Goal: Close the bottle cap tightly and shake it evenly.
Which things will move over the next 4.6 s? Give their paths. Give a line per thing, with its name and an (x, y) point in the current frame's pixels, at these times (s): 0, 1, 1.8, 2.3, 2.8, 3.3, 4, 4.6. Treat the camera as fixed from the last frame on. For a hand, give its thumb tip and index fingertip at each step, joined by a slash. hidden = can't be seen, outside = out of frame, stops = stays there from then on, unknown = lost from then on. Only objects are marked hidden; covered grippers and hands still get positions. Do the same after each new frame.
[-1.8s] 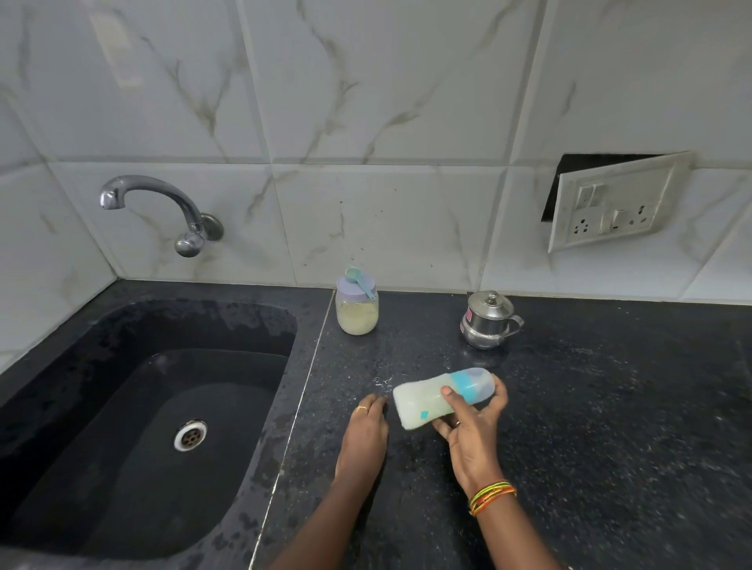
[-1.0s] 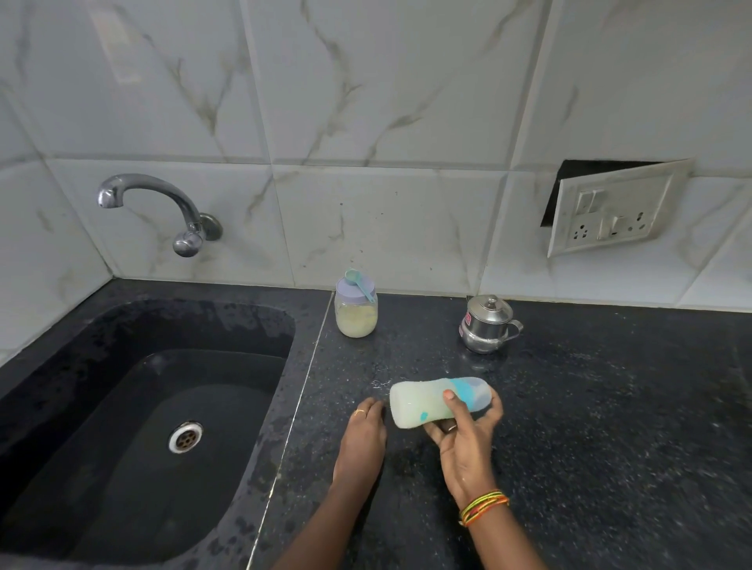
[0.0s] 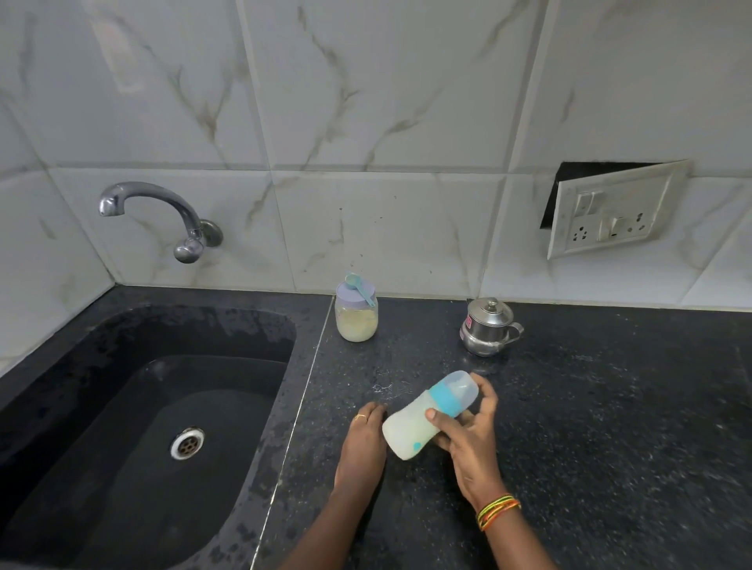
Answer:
baby bottle with blue collar and clear cap: (430, 414) (445, 408) (442, 417) (440, 420) (444, 414) (437, 417) stops
right hand: (430, 410)/(468, 375) (445, 405)/(481, 384) (443, 412)/(480, 385) stops

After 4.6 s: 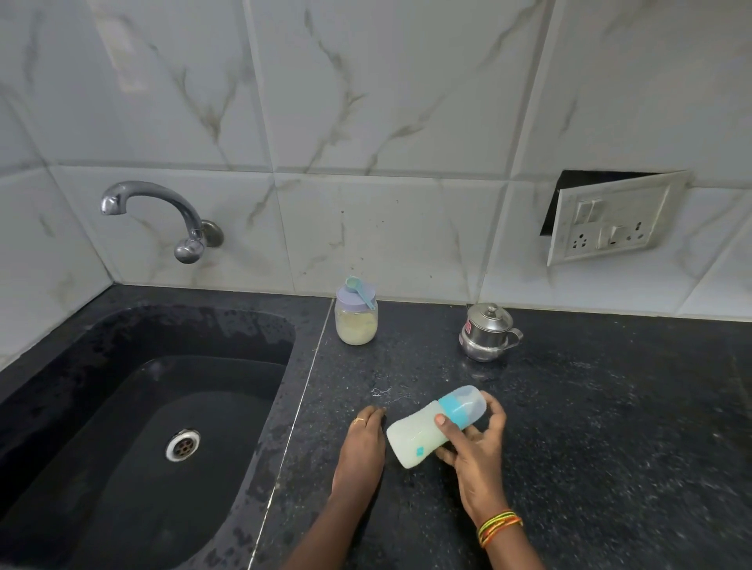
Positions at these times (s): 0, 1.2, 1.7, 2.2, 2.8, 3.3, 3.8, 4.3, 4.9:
baby bottle with blue collar and clear cap: (436, 425) (442, 423) (446, 420) (437, 426) (450, 417) (440, 423) stops
right hand: (441, 417)/(479, 392) (443, 417)/(480, 394) (455, 410)/(490, 393) (443, 418)/(481, 394) (455, 410)/(493, 394) (449, 413)/(485, 392) (446, 412)/(483, 391) (442, 414)/(481, 394) (449, 414)/(487, 395)

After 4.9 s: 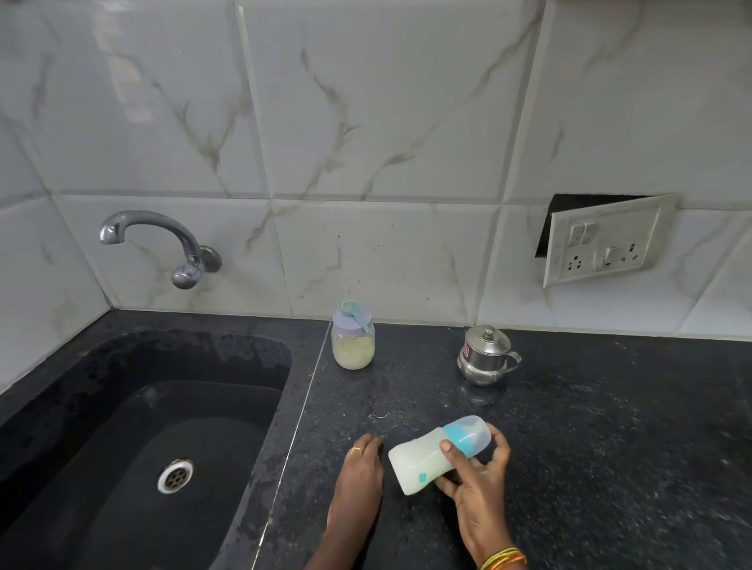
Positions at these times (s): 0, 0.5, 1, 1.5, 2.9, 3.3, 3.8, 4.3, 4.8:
baby bottle with blue collar and clear cap: (438, 454) (431, 453) (435, 445) (433, 440) (427, 445) (439, 433) (440, 438) stops
right hand: (447, 443)/(486, 422) (438, 441)/(475, 417) (438, 438)/(475, 414) (439, 434)/(471, 415) (433, 432)/(462, 418) (445, 423)/(474, 412) (448, 428)/(480, 415) stops

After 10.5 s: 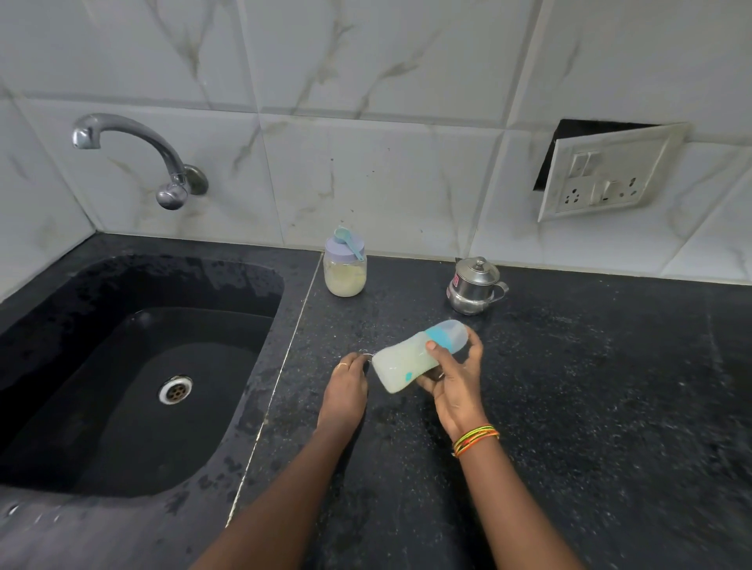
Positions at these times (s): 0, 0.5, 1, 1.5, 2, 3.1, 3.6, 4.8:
baby bottle with blue collar and clear cap: (419, 355) (417, 359) (416, 362) (415, 362) (412, 366) (427, 314) (429, 282) (401, 284)
right hand: (424, 346)/(453, 324) (430, 343)/(456, 326) (422, 349)/(450, 327) (423, 350)/(452, 327) (417, 353)/(448, 330) (432, 314)/(469, 280) (433, 275)/(465, 237) (396, 294)/(416, 244)

